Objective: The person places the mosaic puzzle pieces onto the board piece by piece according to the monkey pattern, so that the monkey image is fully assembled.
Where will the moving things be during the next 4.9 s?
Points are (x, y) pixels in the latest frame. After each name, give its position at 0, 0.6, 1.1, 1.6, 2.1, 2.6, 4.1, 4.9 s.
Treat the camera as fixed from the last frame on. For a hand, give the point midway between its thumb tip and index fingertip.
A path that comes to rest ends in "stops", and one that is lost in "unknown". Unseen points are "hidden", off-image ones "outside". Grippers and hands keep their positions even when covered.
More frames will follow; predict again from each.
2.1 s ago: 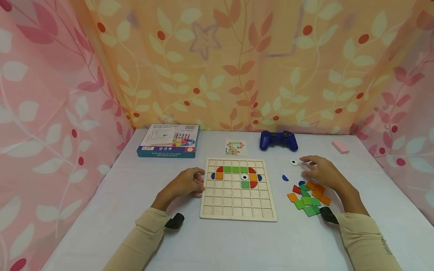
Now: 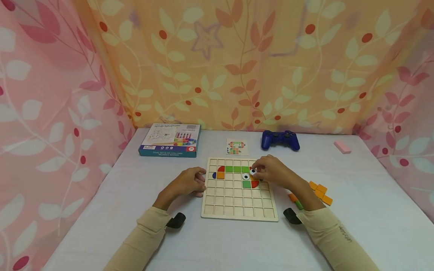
white eye tile: (253, 172) (233, 174) (229, 174) stops
right hand: (252, 175) (231, 176) (227, 177) (229, 177) (248, 178) (273, 181) (294, 190) (290, 188)

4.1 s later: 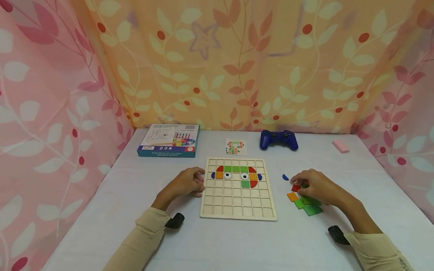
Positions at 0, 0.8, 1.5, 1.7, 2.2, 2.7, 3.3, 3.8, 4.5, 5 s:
red quarter-circle tile: (296, 188) (291, 185) (258, 180) (249, 179) (228, 180) (219, 182) stops
right hand: (293, 190) (289, 187) (256, 183) (246, 182) (225, 184) (217, 185) (217, 185) (230, 183) (273, 185) (299, 195)

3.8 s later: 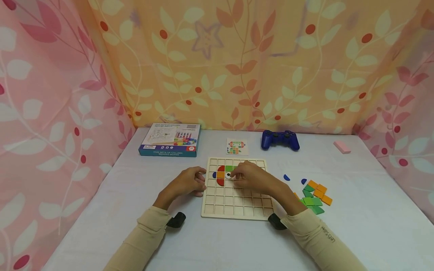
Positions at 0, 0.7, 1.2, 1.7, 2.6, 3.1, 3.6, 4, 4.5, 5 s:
light green square tile: (309, 201) (309, 201) (309, 201) (309, 201) (305, 196) (303, 194) (281, 187) (260, 184) (238, 183) (230, 182)
right hand: (232, 182) (275, 185) (300, 195) (309, 202) (302, 198) (302, 198) (281, 190) (258, 186) (236, 185) (228, 185)

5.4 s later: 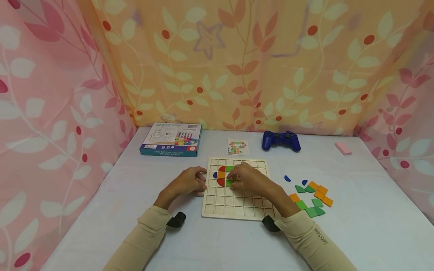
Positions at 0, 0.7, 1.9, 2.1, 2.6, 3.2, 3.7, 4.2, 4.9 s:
orange square tile: (313, 185) (313, 185) (313, 185) (313, 185) hidden hidden (318, 183) (319, 181) (306, 178)
right hand: (228, 185) (224, 192) (232, 184) (240, 183) (270, 182) (304, 185) (314, 185) (317, 183) (302, 181)

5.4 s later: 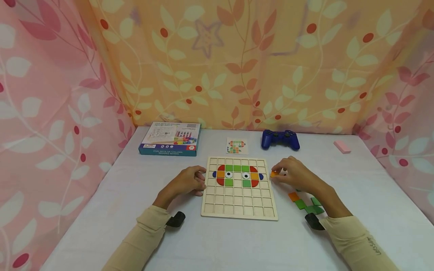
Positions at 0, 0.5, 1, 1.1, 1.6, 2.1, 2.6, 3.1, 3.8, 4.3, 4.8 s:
orange square tile: (275, 174) (251, 178) (235, 185) (232, 186) (229, 189) stops
orange square tile: (324, 190) (324, 190) (324, 190) (324, 190) (324, 190) (324, 190) (324, 190) (324, 190) (324, 190) (323, 189) (319, 181)
right hand: (272, 176) (246, 181) (231, 188) (228, 189) (225, 192) (226, 193) (247, 179) (282, 172) (324, 186) (325, 190) (320, 184)

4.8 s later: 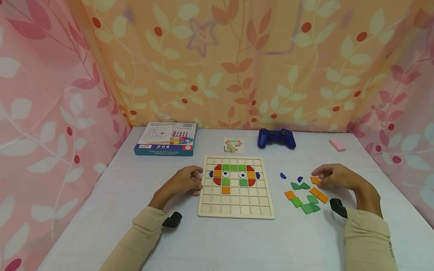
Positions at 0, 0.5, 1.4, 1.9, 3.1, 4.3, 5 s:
orange square tile: (315, 180) (314, 178) (274, 171) (251, 178) (234, 190) stops
right hand: (316, 182) (314, 180) (272, 173) (249, 180) (233, 193) (261, 185) (298, 187)

